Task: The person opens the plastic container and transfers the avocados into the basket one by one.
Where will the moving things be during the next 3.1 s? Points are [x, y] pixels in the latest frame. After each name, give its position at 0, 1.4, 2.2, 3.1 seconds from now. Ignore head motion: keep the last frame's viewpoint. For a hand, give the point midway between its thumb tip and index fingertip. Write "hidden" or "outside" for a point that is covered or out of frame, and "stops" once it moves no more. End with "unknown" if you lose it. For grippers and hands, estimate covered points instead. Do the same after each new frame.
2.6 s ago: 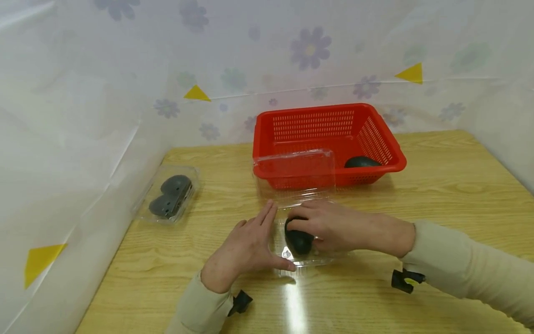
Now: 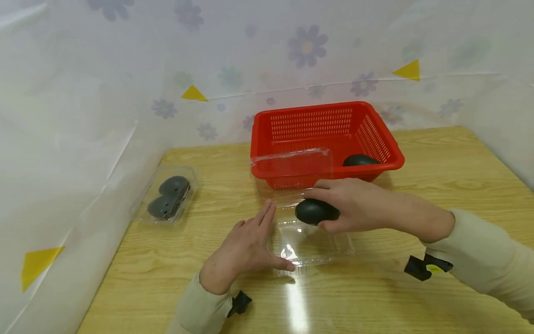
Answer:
dark green avocado: [317, 212] [357, 168] [355, 140] [339, 152]
right hand: [315, 214] [353, 173] [351, 142] [338, 157]

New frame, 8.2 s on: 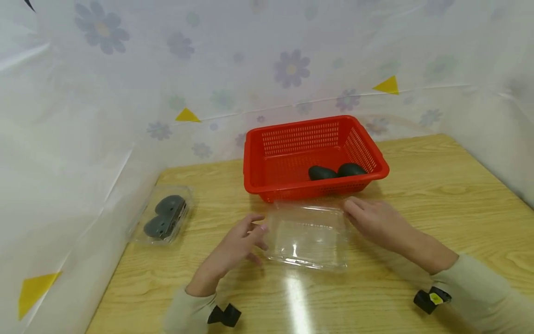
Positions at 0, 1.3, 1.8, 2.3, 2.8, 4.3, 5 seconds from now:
clear plastic clamshell container: [307, 235] [375, 227] [413, 210] [429, 196] [434, 188] [429, 172] [429, 172]
left hand: [269, 221] [320, 236] [288, 237] [250, 233] [238, 232] [180, 220] [153, 224]
right hand: [350, 214] [416, 235] [451, 218] [471, 192] [477, 186] unknown

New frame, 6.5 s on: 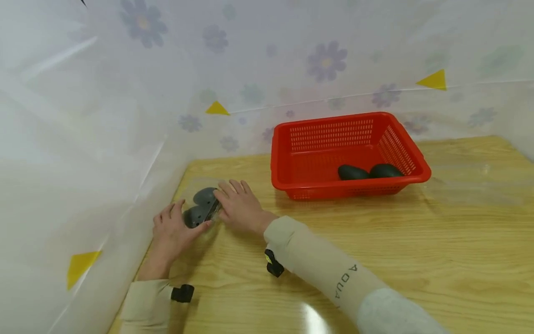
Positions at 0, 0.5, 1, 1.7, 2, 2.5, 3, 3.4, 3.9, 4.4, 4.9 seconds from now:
clear plastic clamshell container: [201, 206] [210, 209] [223, 215] [245, 222] [253, 222] [263, 225] [274, 231] [294, 236] [316, 236] [333, 233] [335, 231]
dark green avocado: [207, 198] [217, 201] [233, 207] [258, 215] [266, 216] [276, 218] [286, 226] [308, 232] [331, 235] [349, 234] [351, 232]
dark green avocado: [195, 216] [203, 220] [214, 225] [237, 231] [244, 232] [253, 234] [262, 239] [280, 242] [302, 241] [317, 235] [318, 232]
left hand: [197, 212] [203, 216] [214, 221] [235, 227] [243, 229] [251, 230] [261, 237] [282, 241] [305, 240] [315, 234] [303, 236]
right hand: [220, 201] [231, 206] [246, 214] [272, 223] [281, 225] [292, 227] [301, 240] [323, 250] [350, 253] [366, 254] [374, 254]

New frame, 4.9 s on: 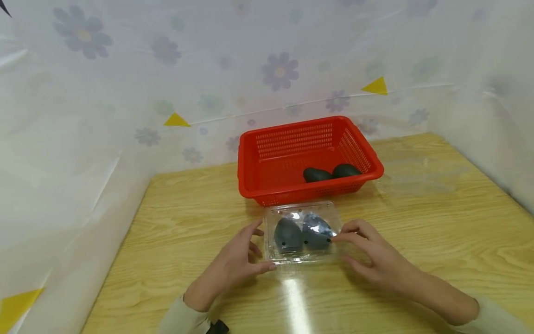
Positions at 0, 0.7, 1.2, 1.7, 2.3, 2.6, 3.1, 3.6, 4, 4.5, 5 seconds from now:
dark green avocado: [318, 232] [321, 228] [322, 226] [322, 224] [321, 223] [322, 222] [321, 220] [317, 221] [317, 223] [314, 228] [312, 227]
dark green avocado: [288, 236] [293, 234] [293, 232] [293, 230] [293, 226] [294, 225] [294, 224] [291, 227] [291, 229] [287, 237] [286, 235]
left hand: [273, 241] [276, 262] [280, 261] [278, 260] [285, 255] [286, 254] [284, 257] [282, 257] [283, 260] [276, 263] [270, 252]
right hand: [340, 251] [338, 252] [302, 253] [293, 252] [279, 254] [280, 253] [281, 239] [306, 230] [316, 223] [320, 210] [328, 195]

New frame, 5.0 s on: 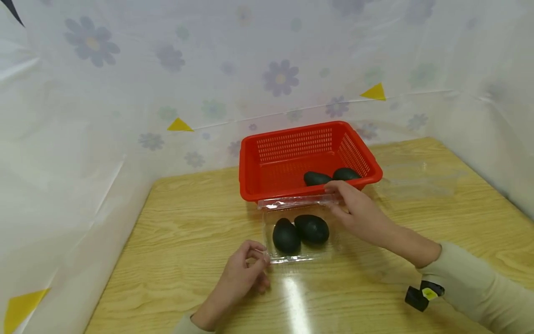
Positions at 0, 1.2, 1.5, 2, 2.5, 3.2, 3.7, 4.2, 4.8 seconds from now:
dark green avocado: [312, 229] [311, 245] [310, 244] [310, 244] [310, 244] [311, 243] [315, 238] [328, 221] [342, 205]
dark green avocado: [286, 237] [284, 253] stops
right hand: [328, 197] [329, 212] [328, 212] [331, 214] [311, 239] [306, 248] [310, 239] [325, 223] [339, 205]

